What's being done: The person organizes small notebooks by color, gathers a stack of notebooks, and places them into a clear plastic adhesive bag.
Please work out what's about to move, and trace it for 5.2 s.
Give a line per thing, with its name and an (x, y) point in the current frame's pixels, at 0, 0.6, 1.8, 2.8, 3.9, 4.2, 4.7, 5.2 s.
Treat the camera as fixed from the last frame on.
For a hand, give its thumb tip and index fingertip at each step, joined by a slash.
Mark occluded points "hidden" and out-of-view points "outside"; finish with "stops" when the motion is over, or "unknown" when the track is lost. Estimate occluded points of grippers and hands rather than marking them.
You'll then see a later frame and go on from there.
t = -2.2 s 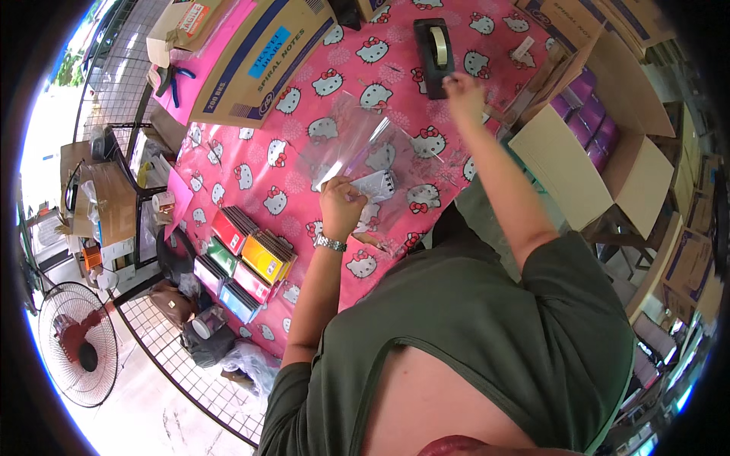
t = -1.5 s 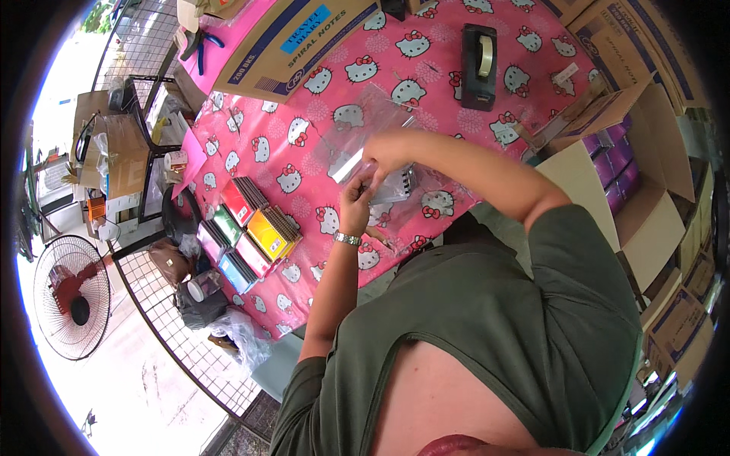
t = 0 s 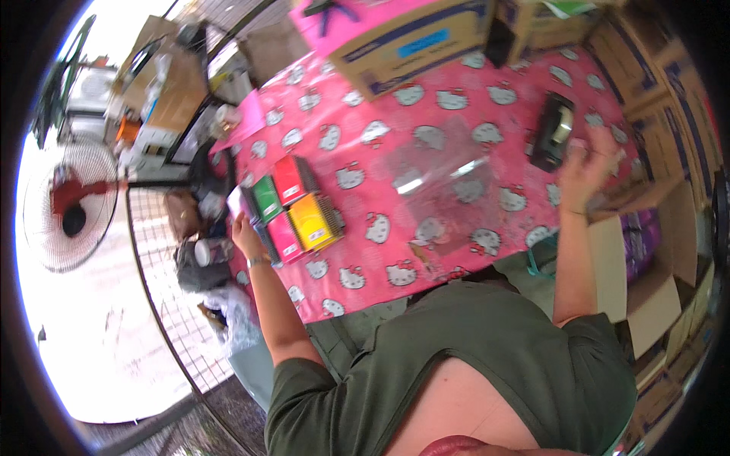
stack of small multicolored spiral notebooks: hidden (248, 210) (219, 202) (284, 259) (303, 282) (313, 296) (303, 295) (324, 286)
left hand: (246, 215)/(244, 211) (246, 225)/(245, 223) (219, 217)/(221, 213) (276, 272)/(281, 257) (289, 304)/(299, 279) (299, 304)/(307, 293) (298, 306)/(304, 294) (305, 300)/(318, 280)
right hand: (578, 139)/(587, 128) (270, 195)/(277, 186) (223, 207)/(225, 188) (283, 178)/(269, 178) (292, 264)/(285, 240) (276, 241)/(271, 224) (260, 246)/(264, 228) (322, 275)/(317, 236)

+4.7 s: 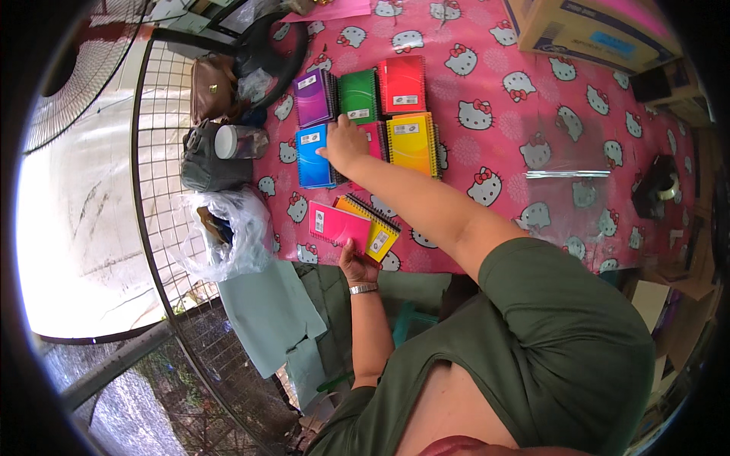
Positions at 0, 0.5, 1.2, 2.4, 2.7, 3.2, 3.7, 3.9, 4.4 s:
stack of small multicolored spiral notebooks: (354, 229) (408, 233) (553, 204) (561, 173) (560, 175) (560, 177) stops
clear plastic wrapper: hidden (562, 201) (562, 201) (562, 201) (562, 198) (583, 201) (581, 191) (578, 187) (577, 180)
left hand: (346, 241)/(355, 228) (382, 245)/(392, 219) (552, 220)/(552, 181) (531, 229)/(535, 228) (532, 224)/(531, 215) (537, 224)/(539, 219) (562, 226)/(567, 196) (563, 225)/(568, 194) (560, 215)/(568, 192)
right hand: (321, 149)/(334, 128) (417, 220)/(430, 168) (552, 218)/(569, 187) (577, 165)/(572, 176) (573, 165)/(571, 178) (584, 225)/(585, 222) (587, 172)/(581, 156) (580, 172)/(575, 156) (563, 136)/(562, 132)

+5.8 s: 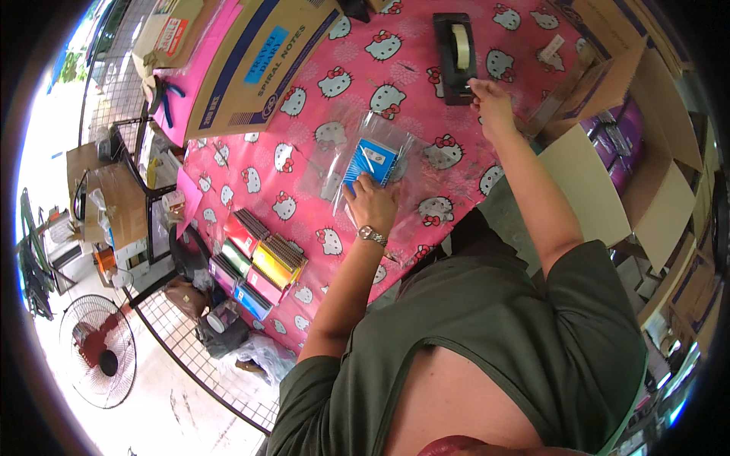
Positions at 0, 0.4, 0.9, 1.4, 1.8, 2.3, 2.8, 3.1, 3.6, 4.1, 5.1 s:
stack of small multicolored spiral notebooks: (371, 166) (367, 170) (372, 170) (362, 196) (358, 194) (358, 198) (364, 187) (356, 189) (363, 192) (356, 203) (374, 201)
clear plastic wrapper: (374, 162) (366, 168) (370, 171) (359, 198) (355, 196) (355, 201) (362, 189) (355, 191) (361, 193) (353, 206) (372, 203)
left hand: (382, 185)/(363, 173) (383, 193)/(369, 177) (393, 200)/(376, 189) (343, 210)/(339, 187) (343, 195)/(343, 185) (354, 218)/(350, 206) (351, 201)/(345, 190) (342, 194)/(336, 182) (342, 194)/(336, 181) (368, 229)/(356, 209) (357, 206)/(359, 191)
right hand: (473, 86)/(473, 88) (383, 163)/(386, 161) (370, 157)/(355, 139) (377, 179)/(366, 176) (361, 191)/(352, 183) (371, 214)/(370, 205) (478, 81)/(480, 82) (464, 111)/(464, 109) (360, 186)/(367, 161) (379, 218)/(347, 181) (380, 199)/(369, 186)

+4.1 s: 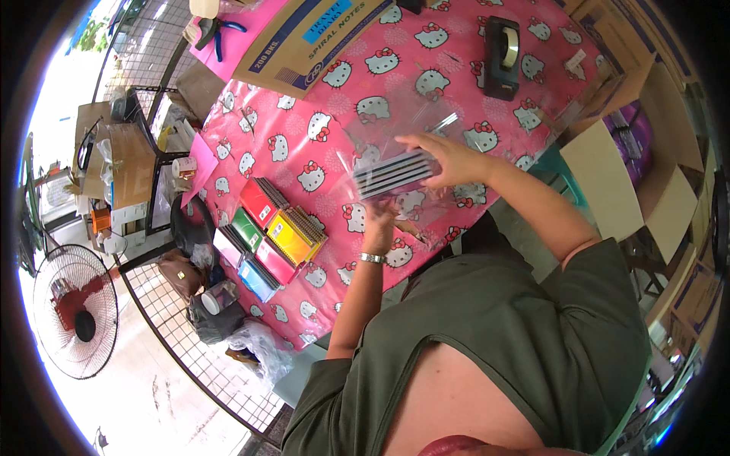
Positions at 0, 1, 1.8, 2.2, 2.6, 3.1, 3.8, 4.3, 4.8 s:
stack of small multicolored spiral notebooks: (395, 174) (414, 174) (409, 170) (419, 166) (415, 169) (412, 173) (674, 155) (640, 140) (658, 160)
clear plastic wrapper: (395, 174) (414, 174) (409, 170) (419, 166) (415, 169) (412, 173) (674, 155) (640, 140) (658, 160)
left hand: (402, 203)/(390, 183) (398, 176)/(400, 163) (405, 186)/(400, 179) (409, 174)/(398, 170) (401, 167)/(401, 158) (395, 169)/(397, 159) (411, 158)/(414, 141) (258, 238)/(260, 234) (255, 290)/(255, 287)
right hand: (424, 186)/(399, 142) (424, 170)/(412, 157) (418, 176)/(424, 169) (515, 77)/(517, 80) (502, 101)/(501, 100) (417, 165)/(421, 148) (682, 156)/(683, 162) (641, 162)/(648, 154) (640, 167)/(653, 169)

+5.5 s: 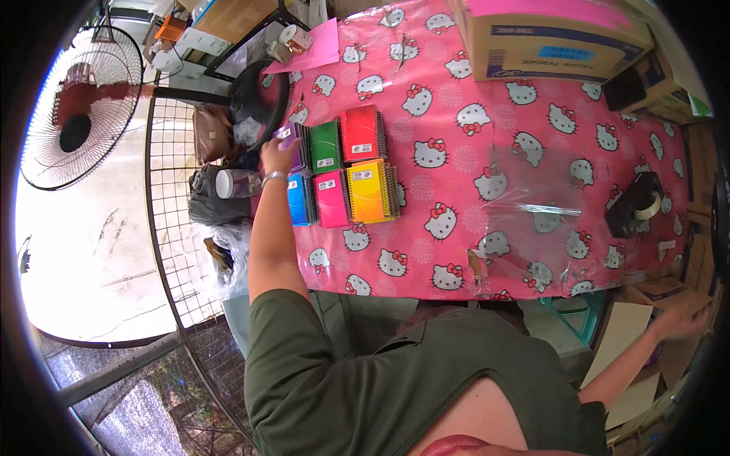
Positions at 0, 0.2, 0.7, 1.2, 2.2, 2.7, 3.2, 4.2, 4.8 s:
stack of small multicolored spiral notebooks: (292, 146) (289, 139) (285, 169) (288, 173) (343, 238) (361, 264) (355, 269) (398, 298) (450, 280)
left hand: (294, 143)/(279, 141) (303, 144)/(288, 139) (277, 179)/(274, 170) (267, 185)/(267, 172) (335, 245)/(335, 231) (326, 261)/(351, 246) (341, 268)/(344, 253) (368, 283)/(384, 275) (420, 240)/(457, 247)
right hand: (691, 294)/(699, 305) (561, 153)/(561, 135) (333, 132)/(331, 112) (277, 188)/(262, 178) (379, 183)/(392, 164) (327, 194)/(328, 174) (348, 190)/(353, 168) (307, 218)/(300, 203) (461, 290)/(480, 246)

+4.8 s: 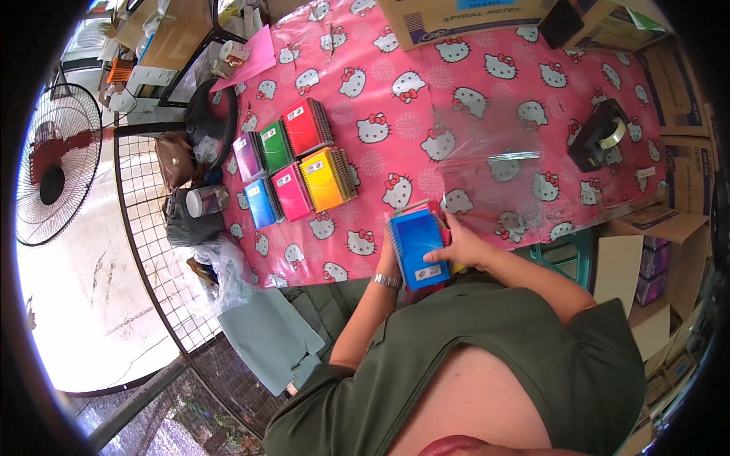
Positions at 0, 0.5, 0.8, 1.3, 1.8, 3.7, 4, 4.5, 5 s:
stack of small multicolored spiral notebooks: (419, 246) (473, 177) (469, 192) (471, 191) (490, 169) (492, 163) stops
clear plastic wrapper: (500, 177) (500, 177) (500, 177) (500, 177) (483, 190) (492, 156) (491, 155) (491, 155) (489, 149)
left hand: (380, 213)/(421, 214) (472, 203)/(457, 162) (475, 209)/(460, 170) (471, 205)/(460, 171) (457, 219)/(454, 197) (503, 201)/(498, 170) (484, 184)/(494, 166) (481, 168)/(479, 143) (484, 170)/(484, 147)
right hand: (429, 254)/(443, 208) (480, 196)/(488, 154) (474, 204)/(483, 164) (485, 203)/(487, 163) (502, 162)/(515, 163) (485, 118)/(481, 113) (483, 113)/(481, 106) (494, 141)/(492, 136) (509, 146)/(510, 141)

